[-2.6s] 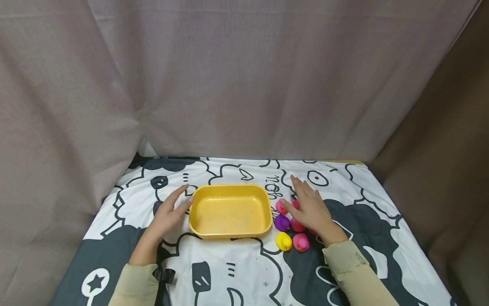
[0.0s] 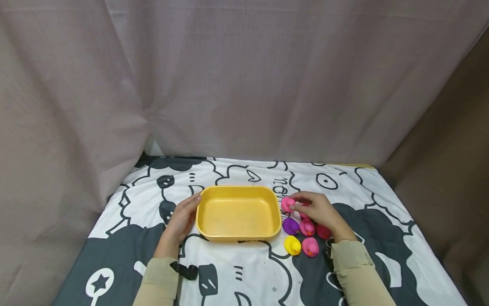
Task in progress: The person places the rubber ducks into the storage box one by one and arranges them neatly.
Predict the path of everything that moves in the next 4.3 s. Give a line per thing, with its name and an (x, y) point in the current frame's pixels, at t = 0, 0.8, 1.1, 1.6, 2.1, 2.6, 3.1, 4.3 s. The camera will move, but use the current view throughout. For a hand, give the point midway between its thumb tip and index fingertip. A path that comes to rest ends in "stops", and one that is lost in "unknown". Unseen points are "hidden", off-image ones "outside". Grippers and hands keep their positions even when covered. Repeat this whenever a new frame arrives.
pink rubber duck: (287, 205) (284, 199) (283, 197) (274, 197) (263, 198) (247, 198) (232, 199) (218, 204)
right hand: (297, 201) (293, 197) (292, 195) (283, 195) (272, 195) (256, 194) (240, 196) (226, 201)

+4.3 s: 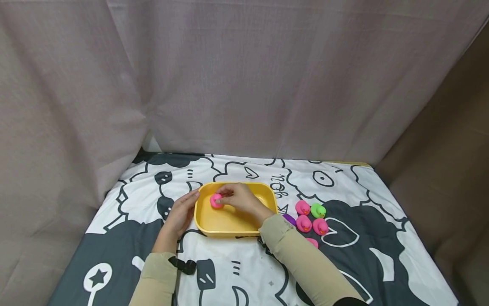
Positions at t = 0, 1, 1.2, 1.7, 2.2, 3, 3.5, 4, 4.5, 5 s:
right hand: (224, 198) (223, 200) (222, 201) (221, 201) (221, 200) (232, 196) (252, 198) (291, 191) (311, 197) (311, 204)

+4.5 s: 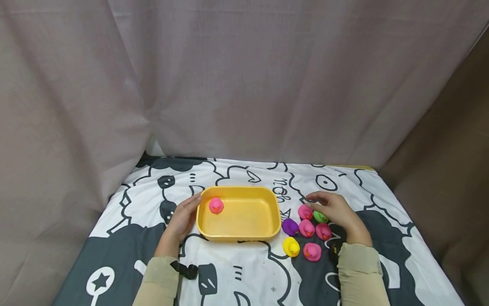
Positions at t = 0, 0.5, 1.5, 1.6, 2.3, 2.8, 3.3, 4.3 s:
pink rubber duck: (305, 212) (305, 211) (305, 211) (305, 211) (304, 211) (305, 210) (303, 206) (297, 199)

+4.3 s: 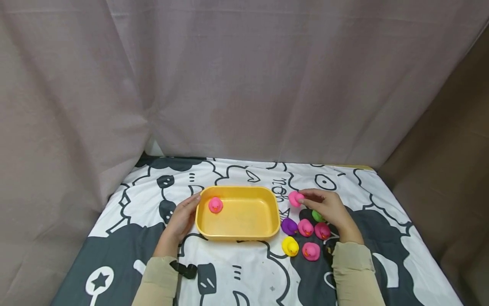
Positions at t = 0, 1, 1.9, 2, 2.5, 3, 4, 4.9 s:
pink rubber duck: (296, 199) (273, 192) (249, 198) (247, 198) (234, 205) stops
right hand: (306, 195) (283, 189) (258, 193) (255, 194) (241, 200) (237, 202) (237, 202) (241, 195)

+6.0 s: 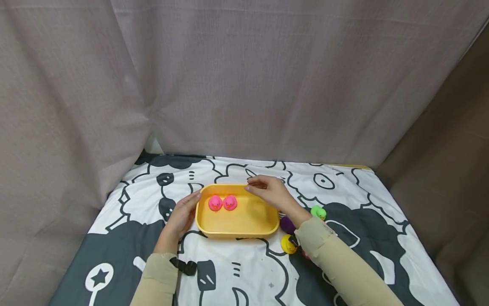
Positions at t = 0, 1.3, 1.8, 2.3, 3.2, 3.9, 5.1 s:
green rubber duck: (318, 212) (318, 212) (318, 212) (318, 213) (318, 212) (315, 210) (305, 205)
right hand: (254, 185) (314, 190) (322, 202) (326, 205) (326, 210) (325, 207) (314, 202)

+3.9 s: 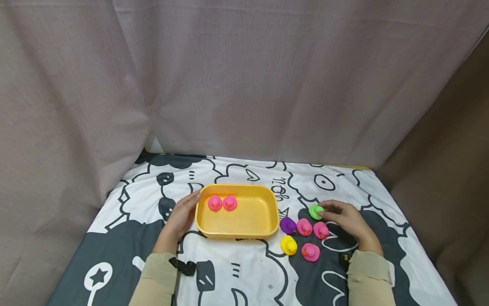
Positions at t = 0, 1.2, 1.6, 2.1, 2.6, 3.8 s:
green rubber duck: (316, 212) (306, 206) (303, 204) (295, 203) (290, 201) (268, 195)
right hand: (325, 208) (315, 203) (311, 201) (304, 200) (298, 199) (277, 192)

